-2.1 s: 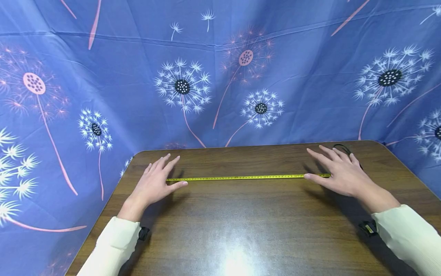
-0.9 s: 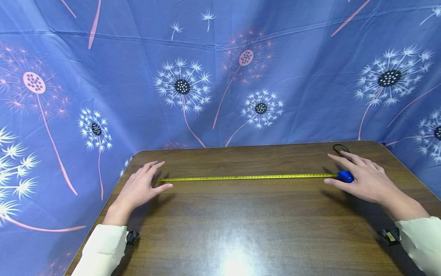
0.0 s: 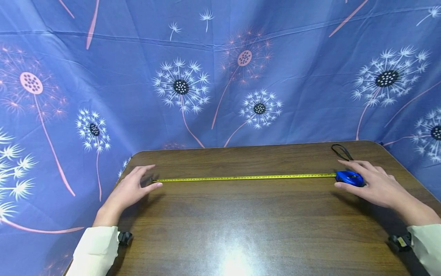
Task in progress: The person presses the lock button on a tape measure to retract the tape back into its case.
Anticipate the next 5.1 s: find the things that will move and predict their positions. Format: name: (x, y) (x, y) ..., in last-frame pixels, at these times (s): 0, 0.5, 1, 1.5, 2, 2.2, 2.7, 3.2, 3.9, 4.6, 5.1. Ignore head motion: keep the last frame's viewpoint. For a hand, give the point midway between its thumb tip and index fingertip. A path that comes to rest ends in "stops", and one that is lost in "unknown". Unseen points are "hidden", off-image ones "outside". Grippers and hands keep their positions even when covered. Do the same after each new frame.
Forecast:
left hand: (159, 175) (158, 175) (159, 177) (160, 178) (160, 178) (158, 180) (157, 182) (156, 183) (155, 184) (155, 181) (153, 176)
right hand: (345, 172) (348, 175) (347, 177) (347, 178) (346, 179) (346, 180) (346, 180) (347, 181) (349, 181) (351, 177) (353, 172)

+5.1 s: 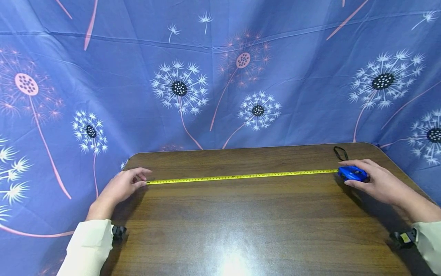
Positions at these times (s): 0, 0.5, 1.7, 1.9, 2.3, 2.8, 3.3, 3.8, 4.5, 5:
blue tape measure with yellow tape: (353, 173) (356, 169) (361, 163) (360, 164) (360, 165) stops
left hand: (150, 178) (149, 176) (145, 172) (145, 172) (145, 172) (144, 173) stops
right hand: (351, 173) (353, 169) (359, 164) (358, 164) (357, 164) (357, 167) (357, 169) (357, 170) stops

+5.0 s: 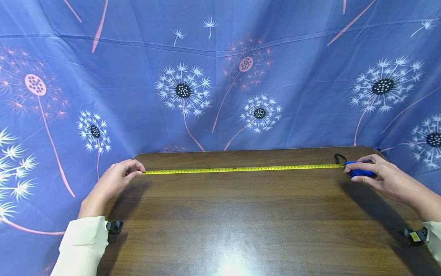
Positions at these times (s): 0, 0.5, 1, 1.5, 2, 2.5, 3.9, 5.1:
blue tape measure with yellow tape: (360, 170) (358, 170) (357, 169) (355, 168) (356, 169) (354, 169) (349, 172) (343, 173)
right hand: (356, 176) (356, 179) (355, 175) (355, 168) (354, 167) (352, 168) (347, 172) (343, 174)

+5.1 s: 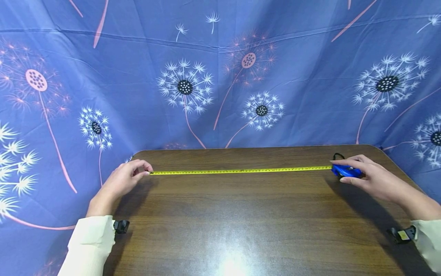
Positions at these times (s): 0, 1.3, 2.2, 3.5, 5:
blue tape measure with yellow tape: (347, 171) (341, 171) (336, 172) (331, 171) (326, 172)
left hand: (152, 174) (155, 174) (156, 175) (160, 175) (162, 176)
right hand: (345, 172) (339, 173) (334, 173) (329, 173) (325, 173)

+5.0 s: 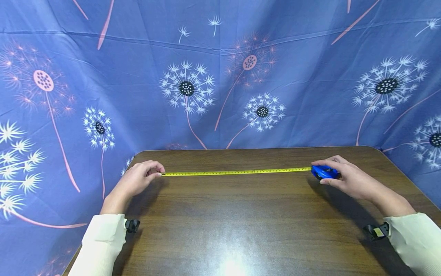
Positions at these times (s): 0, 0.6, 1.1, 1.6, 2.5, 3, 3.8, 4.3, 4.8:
blue tape measure with yellow tape: (325, 172) (322, 173) (320, 172) (318, 173) (313, 172) (311, 173) (308, 173) stops
left hand: (164, 175) (166, 174) (167, 174) (169, 173) (173, 173) (174, 172) (176, 172) stops
right hand: (324, 174) (322, 175) (320, 174) (317, 175) (312, 174) (311, 174) (308, 174) stops

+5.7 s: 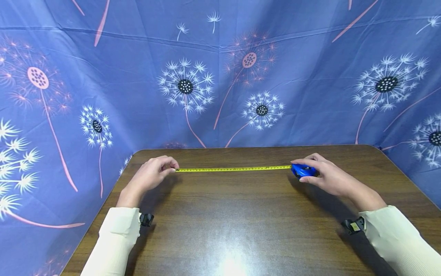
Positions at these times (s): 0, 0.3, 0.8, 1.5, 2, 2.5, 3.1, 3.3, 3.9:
blue tape measure with yellow tape: (304, 170) (302, 170) (301, 170) (297, 170) (294, 170) (293, 171) (291, 170) stops
right hand: (302, 171) (302, 171) (299, 171) (295, 171) (293, 171) (291, 171) (290, 172) stops

